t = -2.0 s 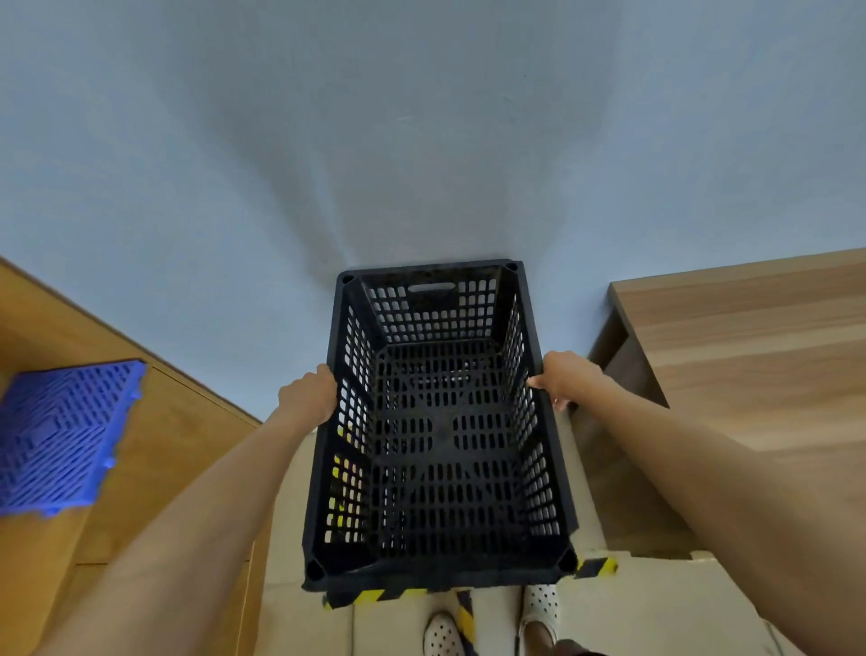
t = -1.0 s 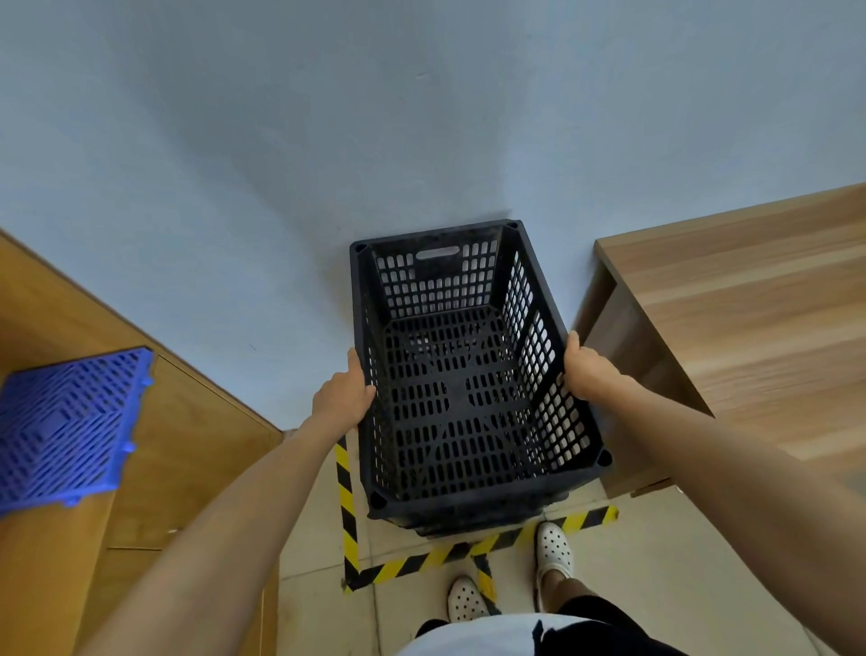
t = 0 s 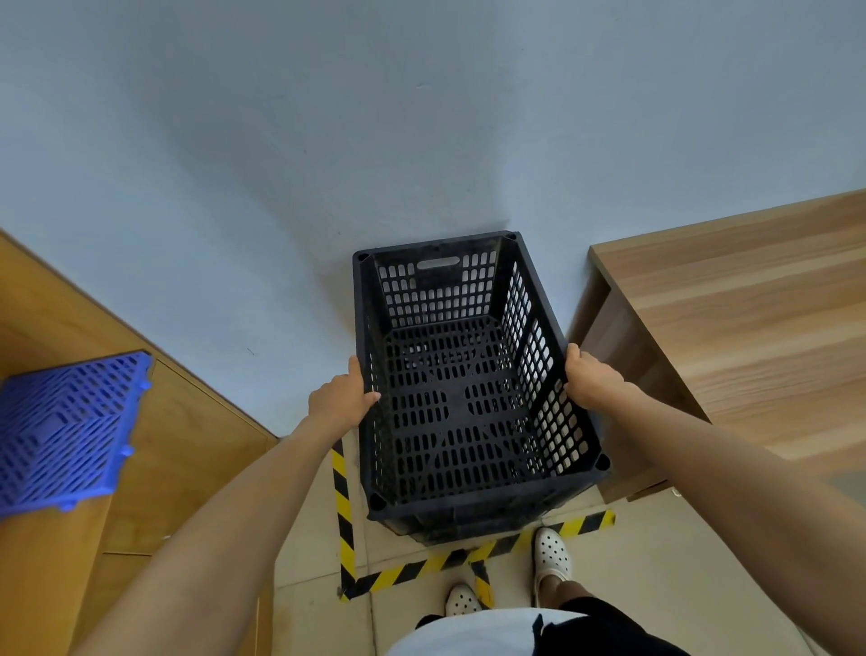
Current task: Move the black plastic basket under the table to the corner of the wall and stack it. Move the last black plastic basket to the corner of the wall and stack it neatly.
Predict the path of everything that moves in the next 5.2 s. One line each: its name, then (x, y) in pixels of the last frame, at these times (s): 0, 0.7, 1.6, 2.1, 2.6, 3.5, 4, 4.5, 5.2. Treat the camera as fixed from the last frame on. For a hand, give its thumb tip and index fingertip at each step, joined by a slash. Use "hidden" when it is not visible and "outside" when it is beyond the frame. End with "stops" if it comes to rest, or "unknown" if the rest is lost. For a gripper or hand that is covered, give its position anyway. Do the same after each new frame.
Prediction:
left hand: (376, 391)/(355, 360) (309, 422)/(294, 416) outside outside unknown
right hand: (571, 380)/(572, 355) (457, 351)/(450, 322) (361, 609)/(318, 592) outside outside unknown

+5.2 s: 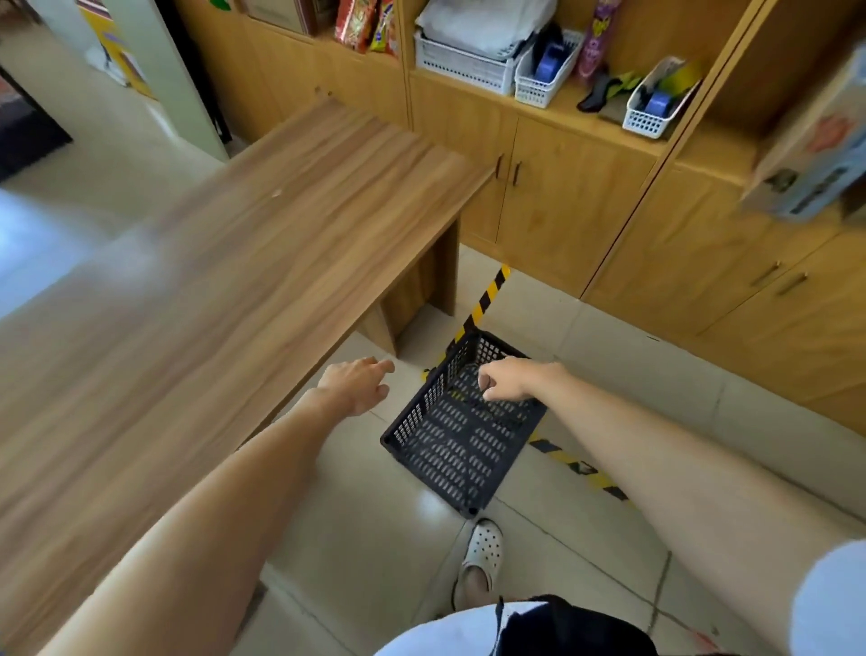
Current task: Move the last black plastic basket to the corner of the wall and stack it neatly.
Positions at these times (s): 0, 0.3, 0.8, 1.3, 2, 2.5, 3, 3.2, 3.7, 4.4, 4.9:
black plastic basket: (467, 423) (467, 423) (467, 423) (467, 423) (470, 418) (468, 422) (479, 407) (494, 401) (550, 412) (618, 395) (712, 381)
left hand: (388, 381)/(393, 361) (410, 339)/(414, 326) (423, 310)/(435, 305) (443, 329)/(448, 329) (439, 387)/(438, 370) (449, 380)/(439, 371) (457, 353)/(450, 344) (471, 336)/(466, 325) (536, 313)/(532, 290) (639, 278)/(637, 252) (771, 268)/(771, 258)
right hand: (486, 395)/(486, 391) (501, 343)/(501, 342) (485, 336)/(486, 338) (531, 397)/(530, 403) (520, 438)/(533, 444) (518, 440)/(519, 449) (537, 426)/(538, 434) (563, 419)/(563, 429) (665, 452)/(667, 474) (772, 482)/(766, 494) (862, 492)/(835, 508)

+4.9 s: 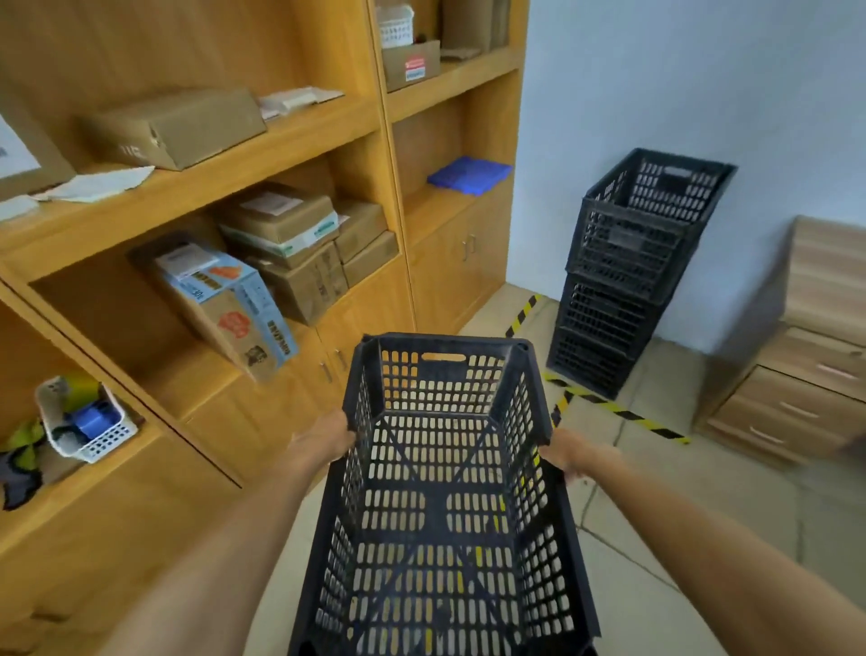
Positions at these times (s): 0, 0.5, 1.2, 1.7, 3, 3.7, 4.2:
black plastic basket: (440, 500) (515, 375) (538, 202) (583, 102) (674, 125) (672, 133) (682, 134)
left hand: (352, 431)/(340, 424) (446, 306)/(436, 299) (487, 129)/(477, 124) (554, 13)/(544, 8) (649, 63)/(640, 67) (646, 71)/(643, 66) (644, 78)/(643, 69)
right hand: (543, 445)/(551, 459) (610, 339)/(616, 352) (627, 166)/(639, 171) (694, 58)/(697, 69) (777, 76)/(778, 86) (771, 90)/(784, 88) (777, 91)/(786, 89)

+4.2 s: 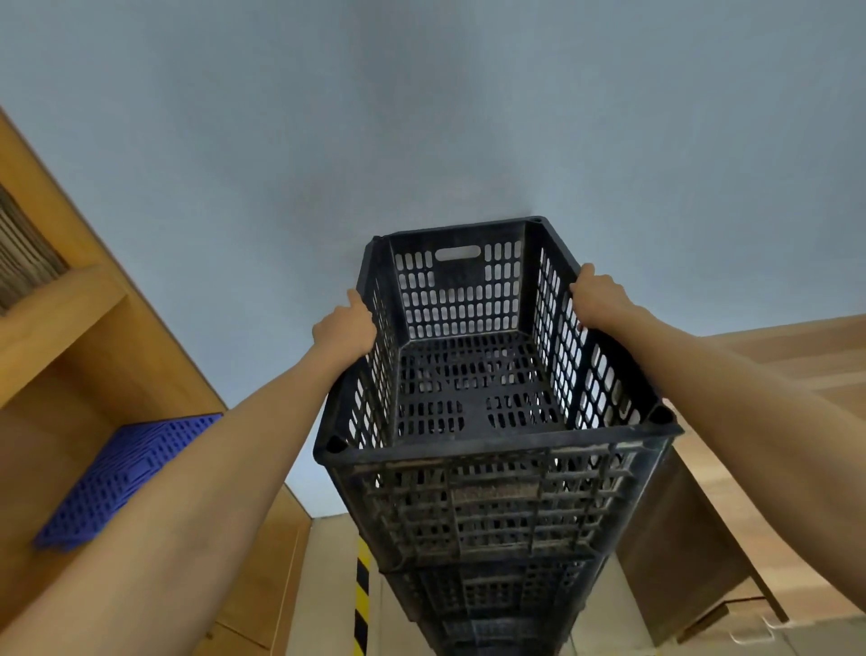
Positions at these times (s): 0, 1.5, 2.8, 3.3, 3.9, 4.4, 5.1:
black plastic basket: (490, 584) (490, 584) (502, 480) (502, 501) (522, 520) (523, 537) (507, 537)
black plastic basket: (484, 392) (488, 372) (567, 356) (580, 361) (607, 383) (609, 403) (574, 389)
black plastic basket: (495, 632) (495, 632) (716, 483) (733, 501) (761, 587) (769, 653) (729, 608)
black plastic basket: hidden hidden (753, 504) (771, 524) (807, 628) outside (768, 644)
left hand: (365, 314)/(352, 293) (634, 295)/(588, 280) (621, 311)/(594, 323) (610, 342)/(578, 349) (632, 391)/(590, 384) (610, 431)/(550, 410) (483, 407)/(485, 462)
right hand: (583, 291)/(589, 282) (573, 266)/(545, 249) (607, 286)/(579, 268) (613, 311)/(579, 288) (645, 352)/(654, 318) (640, 396)/(658, 364) (599, 392)/(613, 370)

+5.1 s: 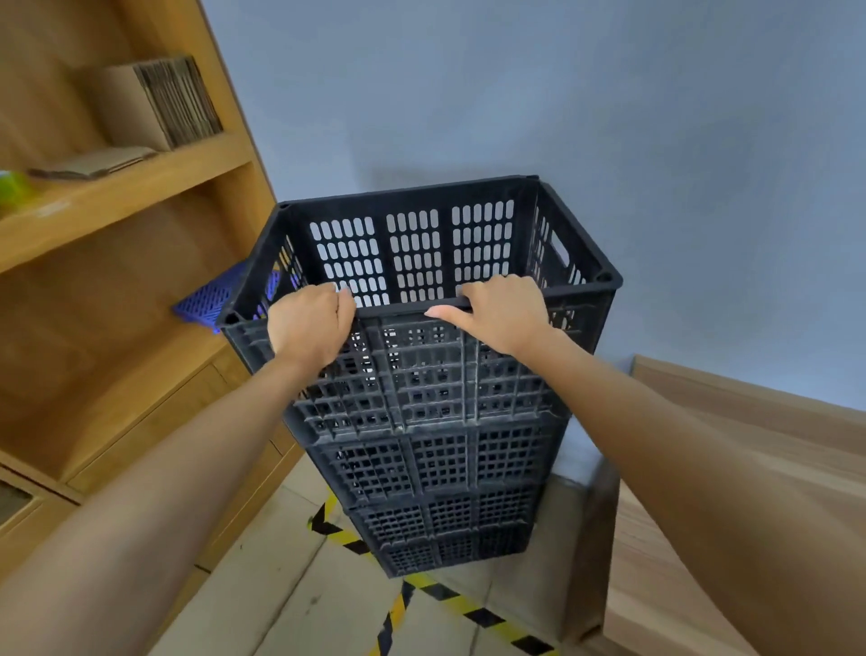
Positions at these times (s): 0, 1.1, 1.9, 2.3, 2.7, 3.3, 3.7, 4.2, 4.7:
black plastic basket: (440, 457) (312, 379) (268, 364) (278, 346) (288, 345) (278, 329) (289, 334) (292, 345) (280, 351)
black plastic basket: (426, 308) (350, 267) (333, 261) (346, 252) (354, 252) (341, 238) (350, 238) (352, 243) (339, 243)
black plastic basket: (447, 514) (295, 418) (245, 399) (249, 383) (261, 380) (258, 359) (269, 363) (266, 379) (253, 390)
black plastic basket: (453, 549) (290, 444) (239, 424) (240, 408) (253, 404) (251, 378) (261, 382) (253, 401) (235, 415)
left hand: (341, 286)/(326, 324) (291, 221)/(272, 249) (289, 226)/(266, 262) (308, 215)/(288, 256) (323, 216)/(299, 252) (304, 196)/(284, 229) (310, 206)/(297, 232) (303, 224)/(310, 224) (288, 238)/(307, 220)
right hand: (430, 312)/(485, 315) (329, 257)/(373, 230) (310, 238)/(353, 248) (352, 219)/(380, 215) (373, 218)/(396, 205) (321, 221)/(359, 206) (347, 211)/(371, 244) (338, 219)/(364, 241) (349, 254)/(373, 227)

